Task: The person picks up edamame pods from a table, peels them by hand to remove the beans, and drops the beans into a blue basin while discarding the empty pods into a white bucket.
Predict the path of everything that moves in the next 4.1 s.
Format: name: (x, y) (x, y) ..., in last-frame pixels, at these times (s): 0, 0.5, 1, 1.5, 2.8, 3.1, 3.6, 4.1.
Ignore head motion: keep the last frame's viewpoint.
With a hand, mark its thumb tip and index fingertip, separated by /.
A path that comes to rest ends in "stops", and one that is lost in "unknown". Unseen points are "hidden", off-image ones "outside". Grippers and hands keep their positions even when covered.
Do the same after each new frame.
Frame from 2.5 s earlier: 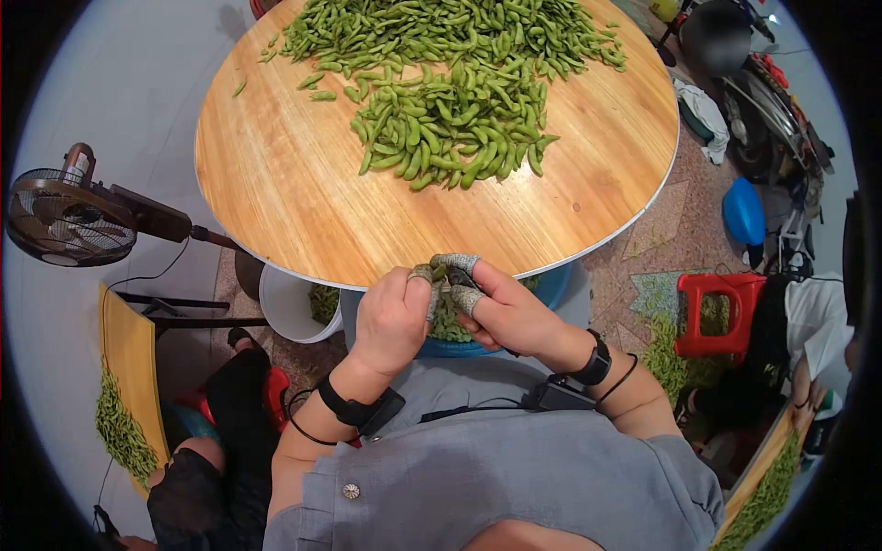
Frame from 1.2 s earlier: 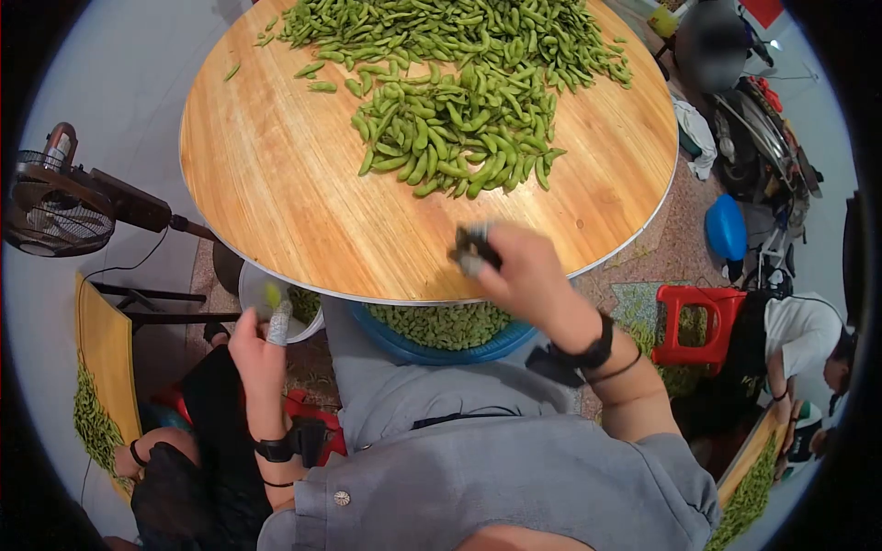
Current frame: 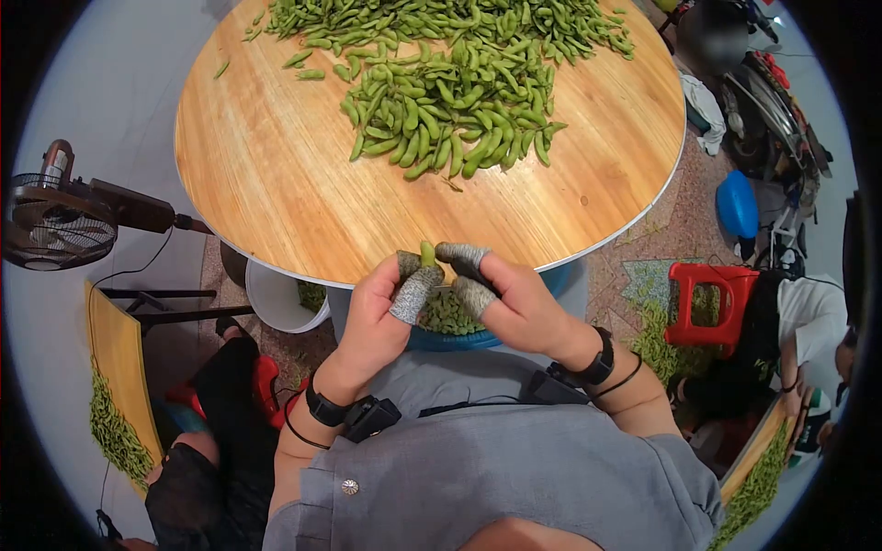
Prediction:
small black cutter: (475, 280) (464, 275) (481, 266) (493, 267) (483, 297) (499, 298) (454, 178) (455, 151)
green edamame pod: (427, 256) (438, 273) (446, 282) (465, 284) (459, 323) (424, 306) hidden hidden
left hand: (430, 285)/(437, 279) (427, 297)/(423, 285) (424, 295)/(437, 310) (446, 285)/(454, 303) (456, 338)/(463, 344) (404, 308)/(421, 313) (261, 301)/(257, 302) (360, 216)/(349, 207)
right hand: (464, 291)/(447, 257) (463, 297)/(433, 261) (472, 283)/(455, 280) (478, 284)/(469, 285) (465, 322)/(461, 320) (484, 311)/(492, 298) (457, 189)/(473, 182) (451, 166)/(471, 160)

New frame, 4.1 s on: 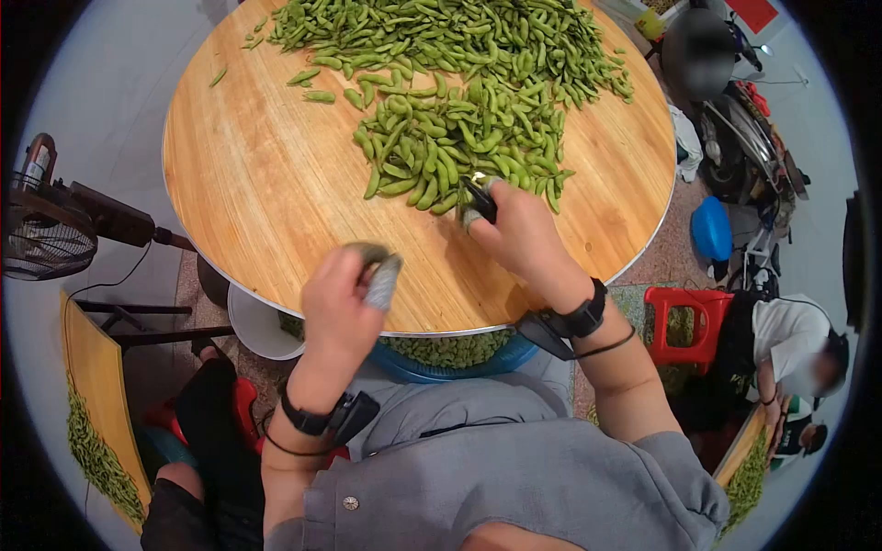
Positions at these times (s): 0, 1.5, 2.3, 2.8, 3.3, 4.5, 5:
small black cutter: (480, 200) (459, 208) (603, 240) (556, 326) (518, 336) (505, 361) (495, 344)
green edamame pod: hidden (401, 243) (438, 272) (492, 314) (488, 317) (472, 346) (462, 338)
left hand: (390, 266)/(378, 256) (404, 265)/(396, 252) (437, 291)/(434, 271) (486, 342)/(487, 334) (480, 348)/(475, 331) (458, 362)/(471, 357) (457, 359)/(465, 362)
right hand: (475, 216)/(493, 209) (465, 218)/(474, 206) (586, 247)/(576, 232) (558, 341)/(535, 303) (519, 357)/(492, 328) (498, 350)/(466, 347) (491, 359)/(462, 335)

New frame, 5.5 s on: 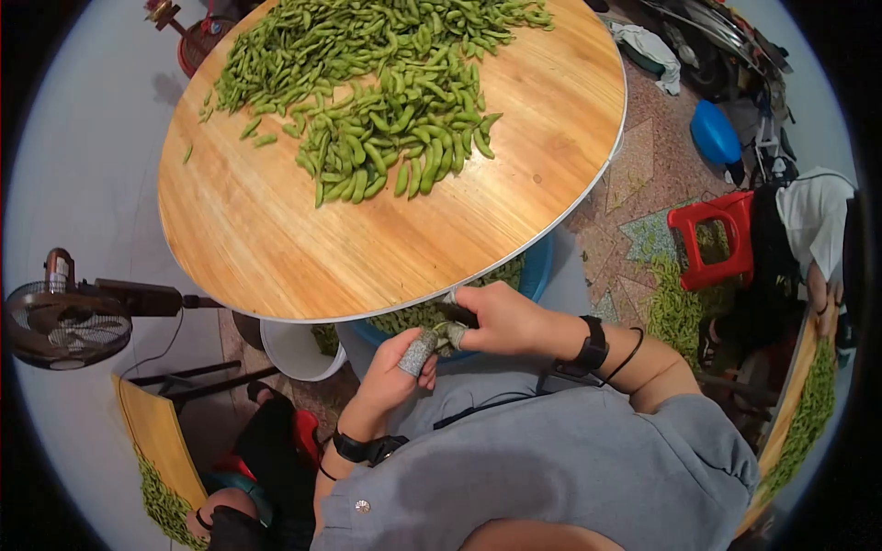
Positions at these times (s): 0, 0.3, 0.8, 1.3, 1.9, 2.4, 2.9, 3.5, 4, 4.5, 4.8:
small black cutter: (458, 313) (451, 321) (454, 314) (388, 185) (437, 249) (441, 288) (439, 312) (450, 296) (464, 306) (462, 312) (441, 211)
green edamame pod: (442, 336) (425, 327) (418, 330) hidden hidden hidden hidden hidden hidden hidden hidden
green edamame pod: (401, 180) (401, 180) (401, 180) (412, 229) (426, 290) (415, 281) (422, 318) (424, 294) (437, 328) (373, 330) (283, 346)
left hand: (430, 342)/(436, 348) (417, 345)/(411, 346) (400, 338)/(415, 340) (283, 359)/(278, 366) (411, 312)/(417, 298) (417, 306)/(420, 297) (415, 332)/(420, 329) (413, 324)/(413, 319) (431, 337)/(433, 333) (360, 347)/(356, 347) (282, 360)/(279, 365)
right hand: (456, 335)/(458, 318) (449, 334)/(457, 316) (446, 335)/(448, 324) (399, 195)/(405, 183) (433, 272)/(423, 257) (447, 308)/(426, 291) (443, 316)/(409, 316) (446, 311)/(426, 296) (445, 335)/(440, 315) (471, 325)/(470, 310) (439, 225)/(445, 212)

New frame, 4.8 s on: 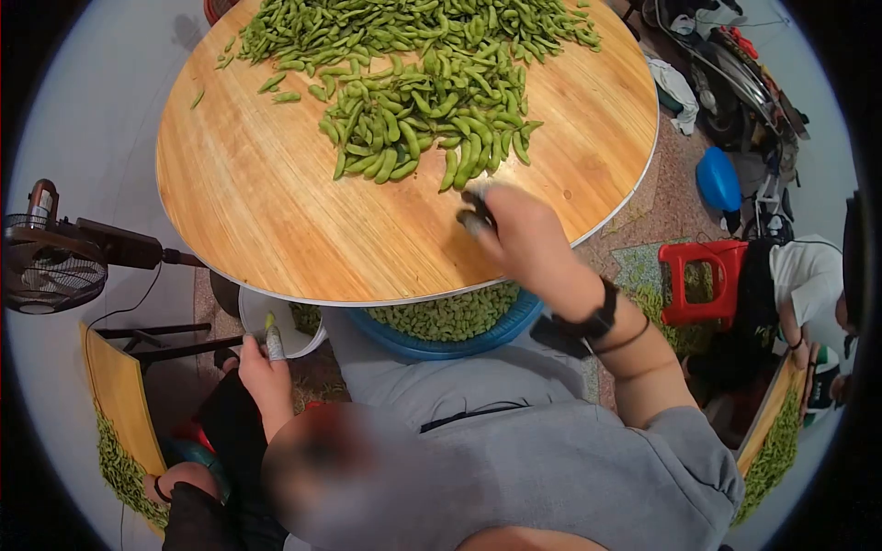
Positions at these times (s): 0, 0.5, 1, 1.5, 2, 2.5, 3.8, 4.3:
small black cutter: (478, 209) (446, 164) (450, 231) (463, 276) (458, 282) (482, 263) (469, 313) (463, 327)
green edamame pod: (449, 171) (436, 208) (420, 251) (430, 263) (431, 285) (443, 284) (454, 326) (438, 325)
left hand: (268, 338)/(264, 343) (366, 278)/(358, 268) (390, 272)/(411, 264) (429, 287)/(433, 278) (418, 302)/(419, 291) (436, 314)/(436, 305) (443, 323)/(450, 330) (427, 321)/(440, 314)
right hand: (474, 223)/(482, 211) (440, 179)/(464, 173) (432, 256)/(423, 251) (466, 295)/(440, 275) (462, 298)/(424, 278) (462, 284)/(446, 276) (469, 333)/(472, 315) (463, 345)/(465, 325)

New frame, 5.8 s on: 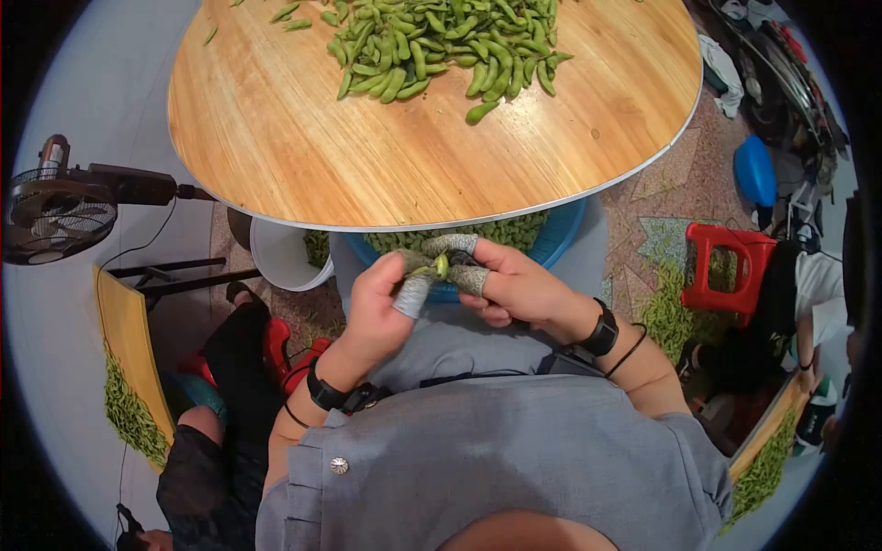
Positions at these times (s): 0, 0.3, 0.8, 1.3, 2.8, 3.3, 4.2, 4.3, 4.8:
small black cutter: (463, 260) (469, 264) (482, 268) (489, 220) (465, 229) (459, 224) (485, 249) (485, 252) (524, 137)
green edamame pod: (437, 266) (437, 262) (447, 274) (374, 250) hidden hidden hidden hidden hidden
green edamame pod: (481, 112) (481, 112) (481, 112) (481, 112) (431, 225) (431, 228) (445, 271) (448, 278) (309, 245)
left hand: (430, 280)/(425, 274) (426, 274)/(430, 270) (429, 276)/(437, 277) (361, 269)/(363, 240) (425, 235)/(419, 221) (422, 228)/(430, 231) (438, 273)/(446, 283) (440, 277)/(449, 289) (295, 256)/(296, 261)
right hand: (459, 277)/(431, 257) (457, 284)/(440, 264) (470, 288)/(472, 268) (487, 231)/(485, 209) (460, 251)/(430, 207) (457, 244)/(424, 215) (473, 262)/(480, 245) (475, 270)/(480, 252) (497, 147)/(518, 136)

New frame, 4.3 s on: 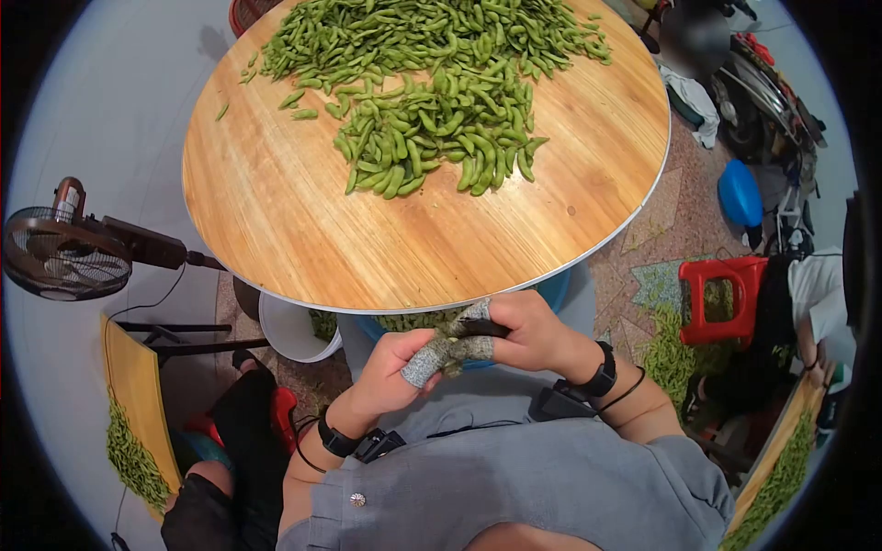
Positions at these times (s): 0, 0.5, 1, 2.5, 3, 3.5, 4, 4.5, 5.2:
small black cutter: (478, 328) (505, 229) (514, 189) (474, 308) (461, 309) (474, 294) (468, 287) (475, 324) (481, 323)
green edamame pod: (449, 350) (324, 323) hidden hidden hidden hidden hidden hidden hidden
green edamame pod: hidden hidden (475, 200) (449, 304) (431, 319) (442, 296) (447, 288) (449, 318) (347, 309)
left hand: (442, 351)/(450, 360) (314, 333)/(314, 337) (291, 317)/(287, 303) (433, 335)/(435, 322) (422, 329)/(429, 348) (440, 311)/(429, 295) (428, 287)/(446, 309) (428, 325)/(441, 333) (342, 338)/(336, 335)
right hand: (471, 343)/(474, 328) (483, 241)/(501, 228) (492, 202)/(499, 197) (475, 320)/(440, 288) (463, 323)/(441, 335) (480, 312)/(446, 301) (467, 299)/(435, 285) (470, 343)/(449, 333) (477, 338)/(483, 321)

